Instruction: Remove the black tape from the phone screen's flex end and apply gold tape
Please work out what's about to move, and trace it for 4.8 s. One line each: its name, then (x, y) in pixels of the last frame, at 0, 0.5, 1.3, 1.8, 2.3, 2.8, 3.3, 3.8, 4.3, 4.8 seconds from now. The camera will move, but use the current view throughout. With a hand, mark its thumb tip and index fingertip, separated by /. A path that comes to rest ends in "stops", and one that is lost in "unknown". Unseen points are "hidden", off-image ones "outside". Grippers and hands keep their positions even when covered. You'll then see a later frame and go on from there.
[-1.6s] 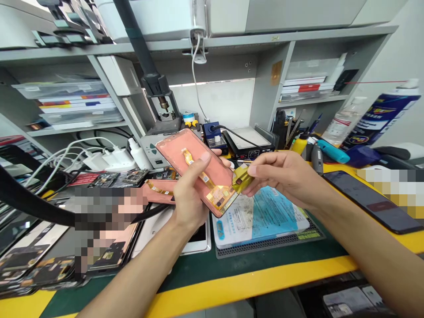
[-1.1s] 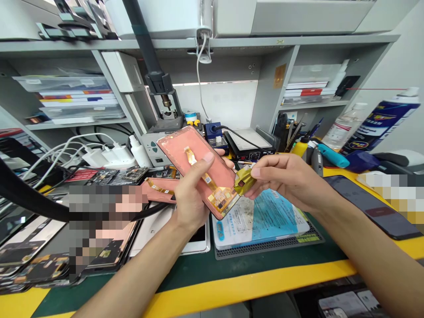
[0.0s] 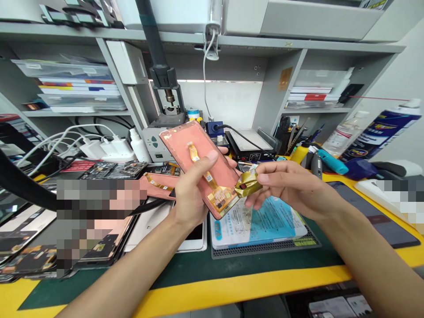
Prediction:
right hand: (256, 180)/(257, 188) (254, 175)/(249, 183) (253, 180)/(254, 176) (252, 178)/(254, 176) (256, 177)/(257, 176) (254, 176)/(251, 175) (257, 171)/(248, 170) (250, 184)/(242, 172) (247, 187)/(253, 186) (248, 185)/(252, 183)

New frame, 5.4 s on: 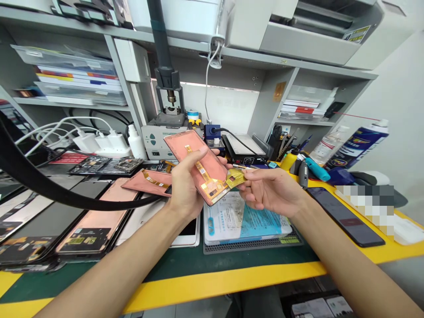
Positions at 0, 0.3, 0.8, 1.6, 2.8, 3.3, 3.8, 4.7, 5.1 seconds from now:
phone screen with copper-pink back: (198, 166) (198, 166) (196, 164) (216, 176) (219, 176) (218, 176) (213, 173) (209, 172) (208, 171)
gold tape piece: (235, 178) (234, 178) (229, 175) (237, 203) (236, 209) (238, 207) (235, 193) (234, 190) (233, 189)
left hand: (210, 147)/(218, 150) (210, 148)/(218, 151) (208, 146)/(217, 149) (209, 144)/(236, 167) (213, 146)/(242, 171) (212, 145)/(240, 169) (209, 145)/(231, 160) (209, 146)/(225, 149) (203, 146)/(222, 149)
right hand: (244, 176)/(240, 177) (242, 178)/(241, 177) (242, 176)/(239, 175) (263, 192)/(271, 205) (249, 224)/(240, 217) (251, 214)/(244, 202) (246, 191)/(245, 174) (239, 188)/(245, 190) (238, 186)/(246, 193)

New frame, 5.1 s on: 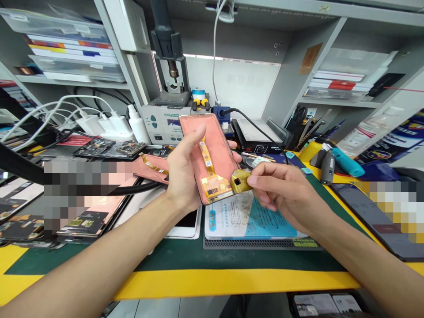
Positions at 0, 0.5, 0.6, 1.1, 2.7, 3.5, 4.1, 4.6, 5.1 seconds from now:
phone screen with copper-pink back: (209, 158) (209, 156) (209, 156) (207, 156) (212, 161) (216, 164) stops
metal tweezers: hidden hidden hidden hidden hidden (296, 153) (298, 146) (282, 189) (306, 218)
left hand: (205, 125)/(228, 131) (209, 123)/(235, 142) (208, 123)/(235, 140) (205, 126)/(232, 138) (222, 140)/(231, 148) (226, 142)/(238, 153) (225, 140)/(235, 156) (224, 140)/(230, 153) (227, 140)/(239, 155)

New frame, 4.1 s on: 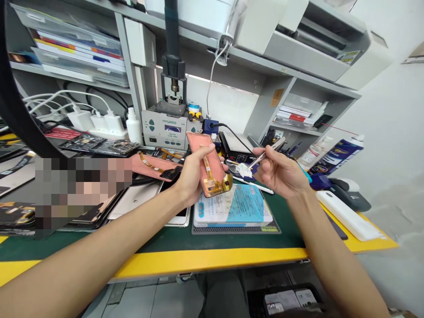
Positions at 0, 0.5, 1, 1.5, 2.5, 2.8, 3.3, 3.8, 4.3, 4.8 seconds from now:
metal tweezers: (264, 155) (253, 182) (264, 198) (266, 209) (258, 211) (257, 223) (252, 221) stops
right hand: (266, 148)/(255, 154) (233, 186)/(240, 202) (238, 194)/(243, 210) (236, 198)/(234, 207) (241, 204)/(238, 201) (238, 214)/(237, 216) (233, 212)/(231, 212) (229, 209)/(227, 211) (230, 207)/(228, 209) (230, 205)/(228, 209)

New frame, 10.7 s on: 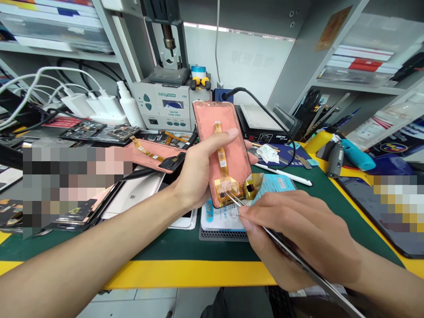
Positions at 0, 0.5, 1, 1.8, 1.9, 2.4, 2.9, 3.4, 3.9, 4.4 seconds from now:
right hand: (250, 219)/(248, 227) (248, 218)/(247, 224) (249, 217)/(247, 224) (249, 219)/(246, 223) (249, 219)/(246, 224) (250, 220)/(246, 226) (250, 219)/(246, 224) (250, 218)/(248, 220) (251, 213)/(248, 218) (252, 217)/(249, 221)

